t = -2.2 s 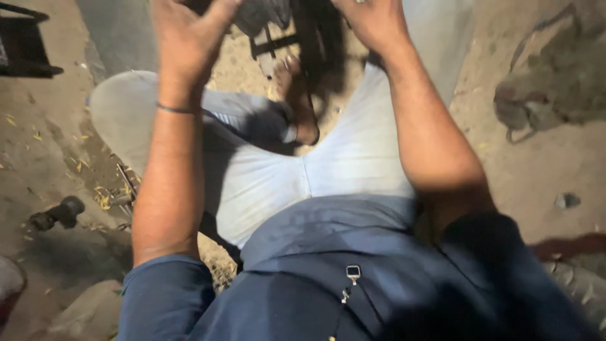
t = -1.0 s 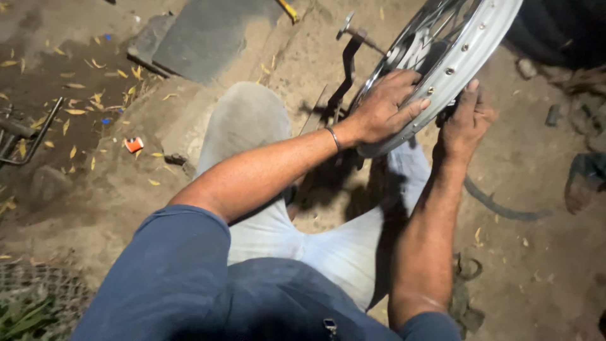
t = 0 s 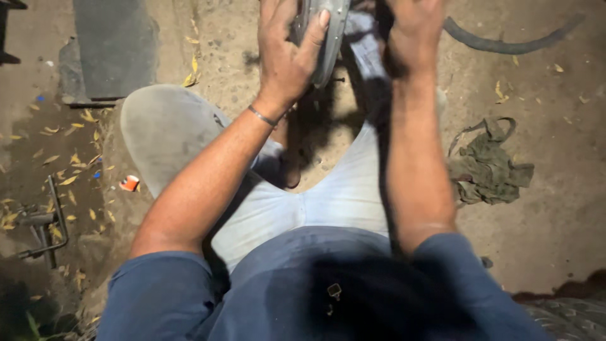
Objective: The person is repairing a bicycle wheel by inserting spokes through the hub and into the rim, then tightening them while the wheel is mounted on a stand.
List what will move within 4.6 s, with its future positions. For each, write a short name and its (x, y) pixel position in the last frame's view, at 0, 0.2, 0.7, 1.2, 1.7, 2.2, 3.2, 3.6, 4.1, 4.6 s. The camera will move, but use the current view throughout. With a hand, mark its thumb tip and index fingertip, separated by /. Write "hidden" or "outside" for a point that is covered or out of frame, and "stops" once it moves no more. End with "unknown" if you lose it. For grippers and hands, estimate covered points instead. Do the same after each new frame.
silver spoked wheel: (324, 27) (317, 27) outside outside outside outside outside outside outside outside
small metal spoke wrench: hidden hidden hidden outside hidden hidden hidden outside outside (353, 18)
left hand: (319, 18)/outside (317, 9)/(307, 1) (320, 11)/(310, 2) (318, 9)/outside (318, 13)/(305, 7) (315, 22)/(304, 11) (317, 23)/(303, 12) (314, 16)/outside (316, 8)/(308, 9) (317, 10)/(311, 15)
right hand: outside outside/(370, 1) (339, 16)/(336, 1) outside outside outside outside outside outside (359, 17)/(360, 6)

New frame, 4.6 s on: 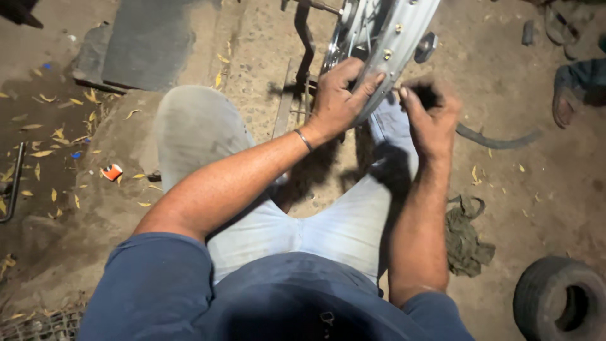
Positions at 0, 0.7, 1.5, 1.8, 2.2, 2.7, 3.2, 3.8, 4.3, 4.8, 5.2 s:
silver spoked wheel: (379, 40) (365, 27) (354, 36) (353, 40) (349, 48) (368, 41) (396, 61) (402, 49) (406, 48) (405, 42) (411, 37)
small metal spoke wrench: (400, 91) (414, 87) hidden hidden hidden hidden hidden hidden (407, 97) (417, 78) hidden
left hand: (379, 78)/(370, 79) (386, 77)/(376, 72) (388, 76)/(377, 68) (384, 85)/(374, 79) (390, 78)/(380, 72) (397, 75)/(383, 65) (400, 82)/(389, 82) (398, 79)/(391, 77) (403, 77)/(392, 78) (402, 74)/(393, 74) (405, 70)/(391, 73)
right hand: (405, 92)/(408, 85) (405, 99)/(411, 90) (399, 97)/(408, 88) (379, 105)/(382, 93) (399, 95)/(406, 83) (394, 91)/(399, 83) (380, 103)/(371, 102) (382, 107)/(380, 103) (394, 95)/(397, 91) (411, 89)/(423, 74) (391, 89)/(395, 86)

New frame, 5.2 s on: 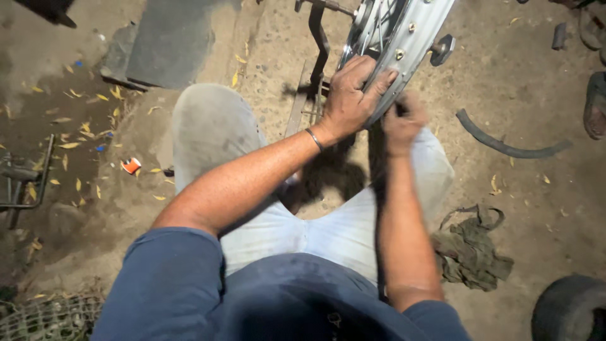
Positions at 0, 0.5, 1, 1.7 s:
silver spoked wheel: (398, 43) (391, 97) (378, 103) (363, 110)
left hand: (392, 75)/(380, 79) (399, 75)/(395, 70) unknown
right hand: (386, 94)/(390, 92) (401, 104)/(393, 120) (404, 110)/(398, 124) (415, 112)/(407, 118)

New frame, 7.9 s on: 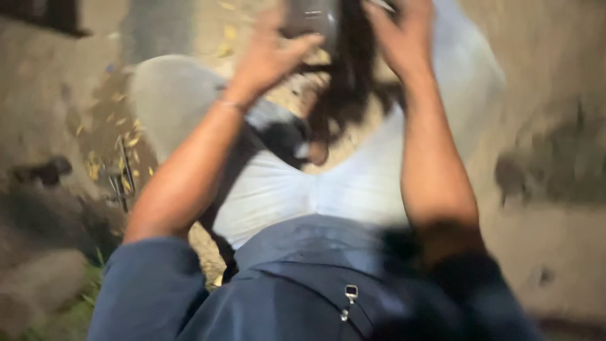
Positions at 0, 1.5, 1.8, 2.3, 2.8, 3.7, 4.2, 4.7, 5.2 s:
silver spoked wheel: (312, 21) outside outside outside outside outside outside stops
left hand: (317, 40)/(306, 15) outside outside outside outside outside outside outside outside
right hand: (373, 9)/outside outside (341, 1)/(333, 16) outside outside outside outside (326, 1)/outside outside

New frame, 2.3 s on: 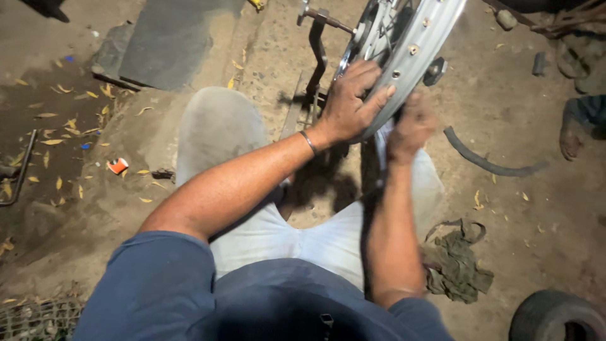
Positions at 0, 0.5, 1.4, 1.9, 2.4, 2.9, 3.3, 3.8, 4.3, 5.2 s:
silver spoked wheel: (402, 49) (396, 48) (397, 51) (393, 54) (393, 56) (388, 55) (396, 54) (399, 70) (387, 76) (378, 82)
small metal spoke wrench: hidden (423, 78) hidden hidden hidden hidden (408, 95) (431, 112) (399, 122) (391, 130)
left hand: (391, 89)/(382, 79) (387, 90)/(384, 80) (391, 83)/(382, 82) (387, 83)/(379, 80) (388, 80)/(372, 83) (382, 82)/(377, 81) (386, 84)/(376, 83) (391, 85)/(385, 48) (397, 89)/(399, 19) (321, 135)/(332, 111)
right hand: (414, 94)/(399, 102) (449, 62)/(435, 78) (438, 64)/(432, 73) (393, 87)/(388, 92) (388, 98)/(390, 95) (403, 88)/(409, 73) (390, 94)/(401, 95) (421, 115)/(408, 134) (391, 133)/(388, 152) (393, 134)/(390, 143)

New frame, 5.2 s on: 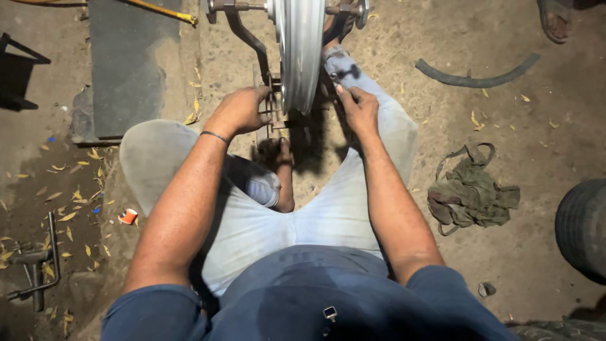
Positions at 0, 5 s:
silver spoked wheel: (299, 43) (286, 70)
left hand: (268, 119)/(269, 92) (285, 65)/(279, 60)

